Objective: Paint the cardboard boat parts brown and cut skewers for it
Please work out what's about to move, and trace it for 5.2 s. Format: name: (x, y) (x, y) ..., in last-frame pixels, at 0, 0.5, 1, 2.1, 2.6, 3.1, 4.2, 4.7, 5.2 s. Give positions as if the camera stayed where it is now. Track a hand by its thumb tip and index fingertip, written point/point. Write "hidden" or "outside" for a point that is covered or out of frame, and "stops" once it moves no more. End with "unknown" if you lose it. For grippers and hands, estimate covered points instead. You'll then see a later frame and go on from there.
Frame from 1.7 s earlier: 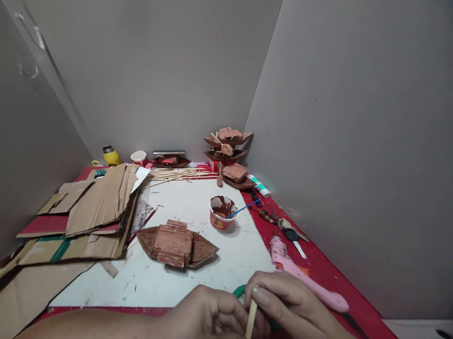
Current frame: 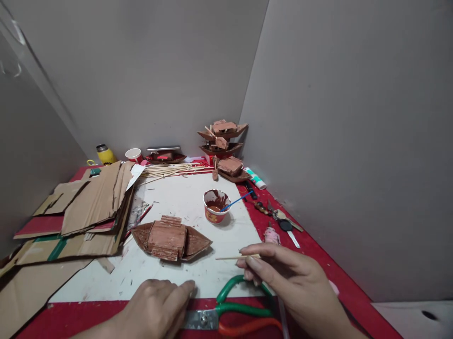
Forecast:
short wooden stick: (235, 257) (227, 262) (227, 265) (225, 265) hidden hidden (213, 273) stops
brown cardboard boat: (171, 239) (171, 239) (167, 241) (162, 245) (164, 250) (166, 259) (162, 263) stops
left hand: (178, 302)/(198, 289) (170, 277)/(191, 258) (169, 274)/(187, 262) (160, 282)/(180, 271) (139, 242)/(144, 230) (128, 230)/(139, 226) (123, 256)/(135, 255) (128, 273)/(140, 268) (135, 297)/(138, 256)
right hand: (244, 257)/(237, 256) (237, 258)/(228, 259) (238, 265)/(231, 265) (235, 267)/(228, 263) unknown

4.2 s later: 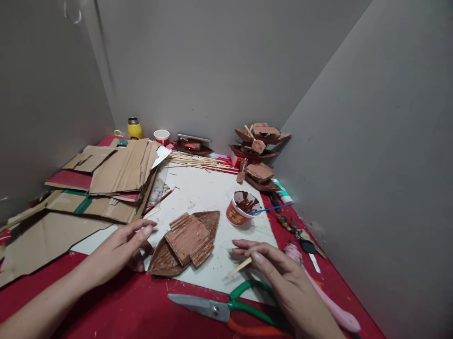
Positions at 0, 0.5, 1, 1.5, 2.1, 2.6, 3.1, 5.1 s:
short wooden stick: (239, 267) (237, 268) (236, 266) (246, 262) (243, 256) (247, 279) (206, 253) (198, 241)
brown cardboard boat: (187, 243) (185, 244) (187, 243) (189, 233) (194, 234) (192, 230) stops
pink hot glue gun: (319, 290) (319, 290) (319, 290) (319, 290) (319, 290) (319, 290) (319, 290) (413, 333)
left hand: (154, 226)/(156, 229) (157, 243)/(158, 242) (159, 266)/(157, 230) (157, 220)/(155, 211) (169, 201)/(165, 194) (237, 283)/(238, 264) (225, 259)/(206, 267) (199, 241)/(192, 235)
right hand: (250, 249)/(239, 257) (248, 253)/(236, 259) (247, 252)/(236, 256) (258, 254)/(250, 256) (256, 253)/(248, 252) (255, 269)/(247, 276) (298, 224)/(288, 223) (390, 327)/outside

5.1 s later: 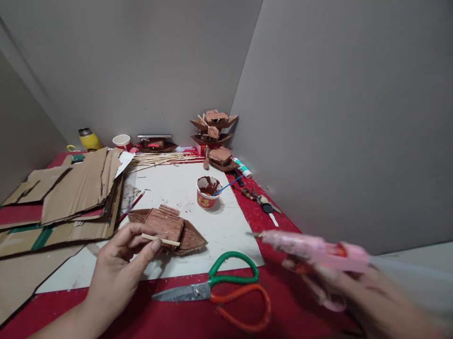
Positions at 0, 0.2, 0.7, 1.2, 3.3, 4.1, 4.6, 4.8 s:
short wooden stick: (161, 240) (166, 239) (170, 247) (167, 245) hidden hidden hidden hidden
pink hot glue gun: (319, 254) (282, 263) (216, 246) (204, 243) hidden (274, 241) stops
left hand: (160, 239)/(154, 236) (159, 241)/(160, 240) (157, 249)/(163, 247) (157, 249)/(165, 248) (174, 250)/(185, 259) (171, 255)/(190, 257) (170, 250)/(193, 251) (167, 253)/(193, 251)
right hand: (311, 255)/(311, 288) (269, 275)/(256, 282) (216, 259)/(206, 260) (206, 255)/(201, 252) unknown

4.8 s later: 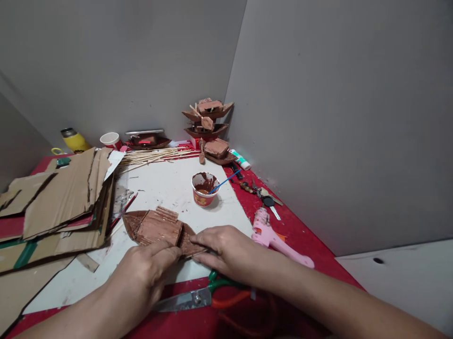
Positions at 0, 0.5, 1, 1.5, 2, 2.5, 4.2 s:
brown cardboard boat: (162, 233) (162, 233) (168, 228) (165, 227) (162, 225) (166, 223) (166, 223)
cup of brown paint with blue brush: (205, 188) (205, 188) (205, 188) (205, 188) (205, 188) (205, 188) (206, 178)
left hand: (160, 264)/(189, 259) (174, 260)/(188, 257) (129, 247)/(132, 252) (114, 220)/(124, 214) (109, 221)/(127, 214) (113, 223)/(124, 215) (112, 228)/(120, 214)
right hand: (192, 257)/(188, 249) (193, 257)/(188, 248) (196, 248)/(187, 241) (193, 258)/(185, 245) (193, 248)/(183, 237) (221, 228)/(215, 211) (208, 170)/(208, 170)

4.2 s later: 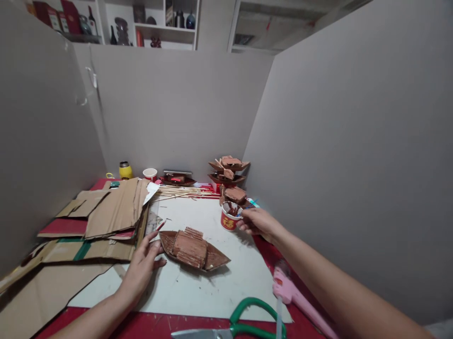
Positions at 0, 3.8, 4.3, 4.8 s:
long bamboo skewer: hidden (204, 193) (247, 247) (234, 280)
left hand: (162, 237)/(160, 231) (210, 188)/(204, 191) (243, 232)/(230, 256) unknown

